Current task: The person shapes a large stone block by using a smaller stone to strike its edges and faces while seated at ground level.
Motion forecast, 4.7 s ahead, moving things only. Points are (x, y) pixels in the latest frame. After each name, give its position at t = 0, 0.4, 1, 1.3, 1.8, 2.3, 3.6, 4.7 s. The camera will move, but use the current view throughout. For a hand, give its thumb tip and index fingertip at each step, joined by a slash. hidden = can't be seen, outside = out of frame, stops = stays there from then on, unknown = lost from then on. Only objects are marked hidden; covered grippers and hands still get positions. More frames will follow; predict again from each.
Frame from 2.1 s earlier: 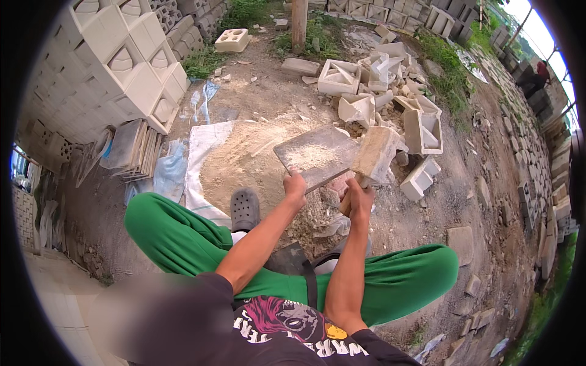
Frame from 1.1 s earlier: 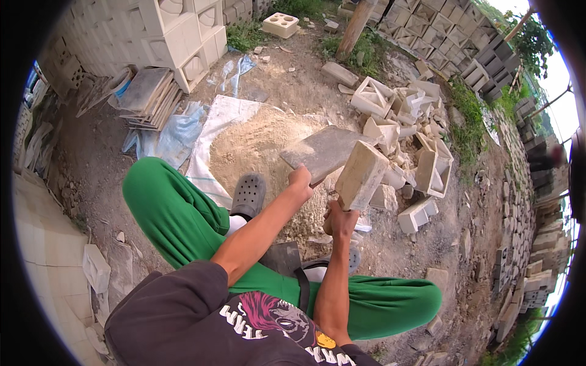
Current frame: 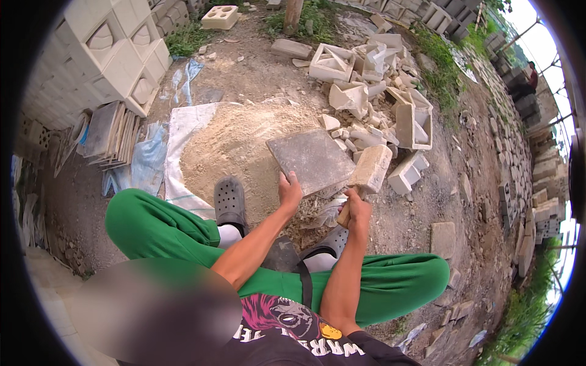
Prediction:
square gray slab: (311, 161) (309, 173) (316, 171) (317, 174) (323, 178) stops
block-headed wooden mallet: (371, 169) (346, 176) (340, 175) (340, 169) (343, 163) (339, 169) (335, 175) (337, 174)
left hand: (292, 171)/(290, 169) (297, 187)/(287, 186) (300, 189)/(290, 189) (309, 189)/(299, 190) (326, 158)/(321, 168) (317, 134)/(312, 127) (344, 92)/(337, 100) (341, 87)/(337, 96)
right hand: (347, 192)/(347, 198) (328, 199)/(329, 207) (325, 196)/(326, 203) (337, 197)/(341, 198) (350, 195)/(352, 195) (359, 189)/(360, 184) (354, 197)/(356, 189) (355, 205)/(354, 200)

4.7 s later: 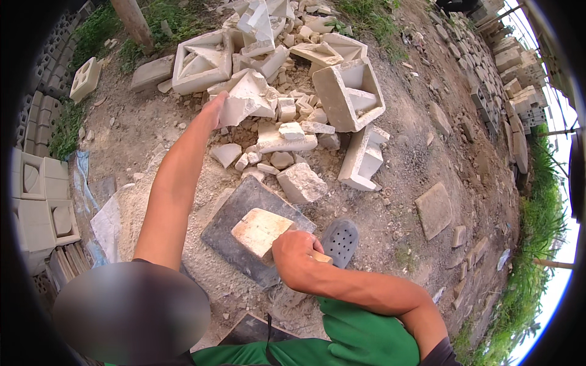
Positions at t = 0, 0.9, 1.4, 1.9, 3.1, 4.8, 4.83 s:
block-headed wooden mallet: (263, 233) (279, 212) hidden (255, 150) (191, 17) (272, 205) (272, 204)
left hand: (227, 90)/(231, 101) (186, 167)/(185, 165) (179, 192)/(180, 187) (168, 179)/(168, 173) (173, 183)/(174, 177) (240, 141)/(227, 124) (243, 140)/(229, 122)
right hand: (302, 264)/(299, 255) (317, 237)/(323, 229) unknown

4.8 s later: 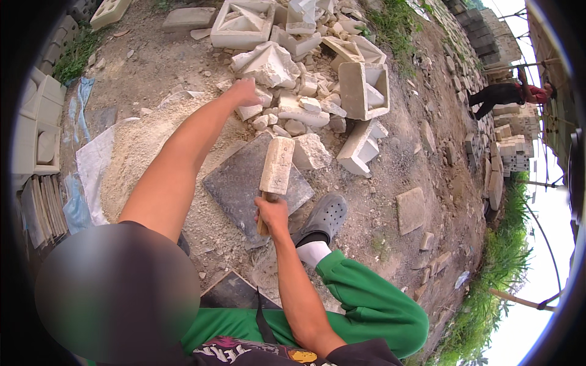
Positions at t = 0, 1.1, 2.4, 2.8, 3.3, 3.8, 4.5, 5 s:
block-headed wooden mallet: (277, 167) (286, 160) (281, 193) (274, 192) (270, 182) (256, 192) (269, 182) (254, 188)
small cream stone chunk: (262, 95) (229, 161) (231, 186) (230, 189) (230, 183) (224, 178) (227, 182) (225, 183)
left hand: (261, 103)/(250, 85) (234, 171)/(206, 152) (230, 191)/(221, 176) (225, 185)/(218, 180) (226, 179)/(220, 177) (226, 180)/(211, 170) stops
right hand: (257, 199)/(259, 205) (267, 194)/(274, 195) (255, 223)/(257, 225) (251, 223)/(254, 226) (257, 218)/(263, 217) (248, 226)/(253, 227) (241, 218)/(249, 216) (239, 221)/(244, 223)

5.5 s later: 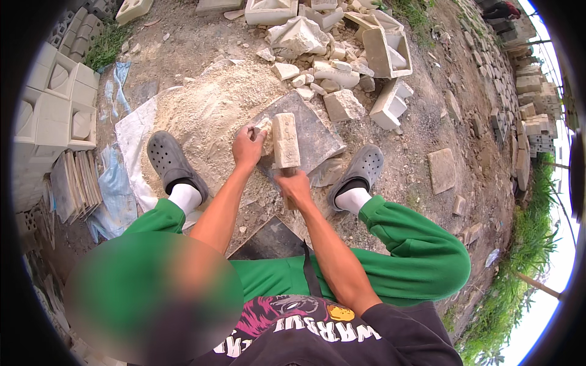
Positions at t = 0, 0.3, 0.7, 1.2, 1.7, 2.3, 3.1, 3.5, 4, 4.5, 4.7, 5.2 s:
block-headed wooden mallet: (286, 142) (301, 125) (303, 123) (293, 124) (302, 120) (300, 124) (290, 137) (284, 140) (289, 146) (294, 119) (298, 122) (293, 125)
small cream stone chunk: (263, 129) (264, 134) (265, 132) (263, 132) (263, 135) (263, 137) (256, 139) (259, 139) (257, 138) (252, 132) (248, 125) (256, 125)
left hand: (265, 132)/(253, 127) (264, 133)/(254, 130) (265, 132)/(254, 131) (266, 139)/(257, 127) (261, 145)/(258, 129) (260, 144)/(258, 130) (263, 151)/(246, 138) (267, 149)/(250, 142) (268, 148)/(250, 141) (261, 141)/(244, 134) (252, 134)/(236, 124) (255, 115)/(255, 113)
right hand: (278, 171)/(284, 174) (281, 163)/(285, 166) (286, 160)/(289, 163) (283, 162)/(289, 162) (288, 157)/(292, 160) (281, 160)/(284, 162) (286, 169)/(291, 172) (282, 170)/(288, 172) (286, 176)/(294, 177) (289, 155)/(295, 159) (295, 155)/(301, 158) (292, 157)/(296, 163)

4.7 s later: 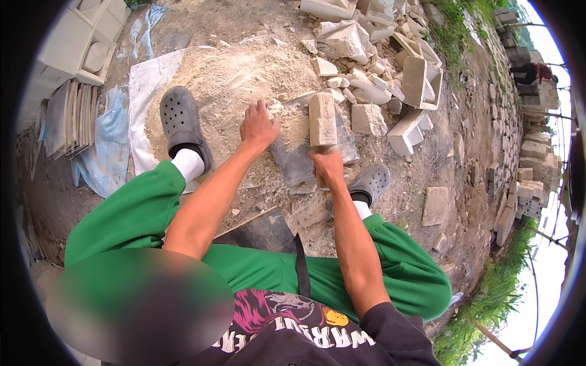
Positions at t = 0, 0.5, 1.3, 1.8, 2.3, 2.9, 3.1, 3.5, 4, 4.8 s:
block-headed wooden mallet: (322, 121) (317, 123) (316, 122) (311, 114) (308, 119) (312, 125) (325, 129) (323, 129) (312, 125) (310, 130)
small cream stone chunk: (273, 108) (280, 111) (292, 115) (271, 112) (272, 115) (276, 108) (276, 108) (297, 110) (275, 110) (276, 111)
left hand: (275, 119)/(261, 103) (282, 101)/(281, 98) (290, 122)/(290, 115) (270, 125)/(265, 105) (272, 125)/(265, 109) (285, 134)/(289, 124) (287, 135)/(289, 132) (295, 119)/(298, 113) (274, 119)/(268, 98) (275, 121)/(269, 101)
right hand: (311, 152)/(314, 157) (306, 153)/(308, 160) (303, 153)/(305, 158) (294, 146)/(296, 153) (294, 151)/(297, 155) (300, 158)/(302, 164) (305, 157)/(306, 161) (309, 160)/(312, 165) (298, 157)/(301, 163) (298, 159)/(301, 163)

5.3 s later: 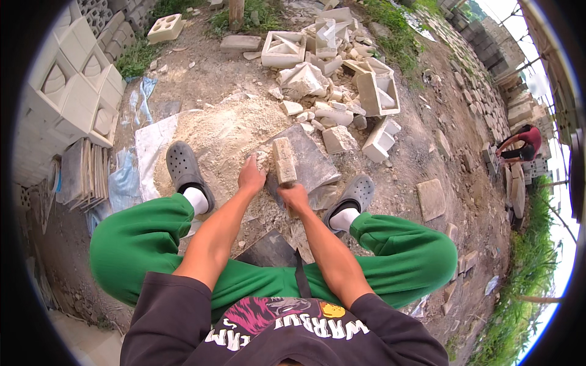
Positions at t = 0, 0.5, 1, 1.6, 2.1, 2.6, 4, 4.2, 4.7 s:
block-headed wooden mallet: (285, 161) (283, 158) (283, 155) (291, 164) (295, 170) (299, 157) (291, 160) (290, 166) (293, 159)
left hand: (263, 169)/(253, 152) (260, 186)/(252, 166) (261, 167)/(255, 154) (261, 179)/(248, 164) (272, 174)/(257, 156) (265, 177)/(263, 161) (266, 164)/(261, 158) (268, 167)/(264, 157) (263, 169)/(263, 158)
right hand: (279, 188)/(283, 193) (274, 186)/(283, 188) (278, 185)/(290, 184) (286, 194)/(295, 197) (291, 199)/(296, 204) (286, 183)/(291, 191) (280, 186)/(286, 189) (283, 189)/(289, 192) (281, 182)/(285, 187)

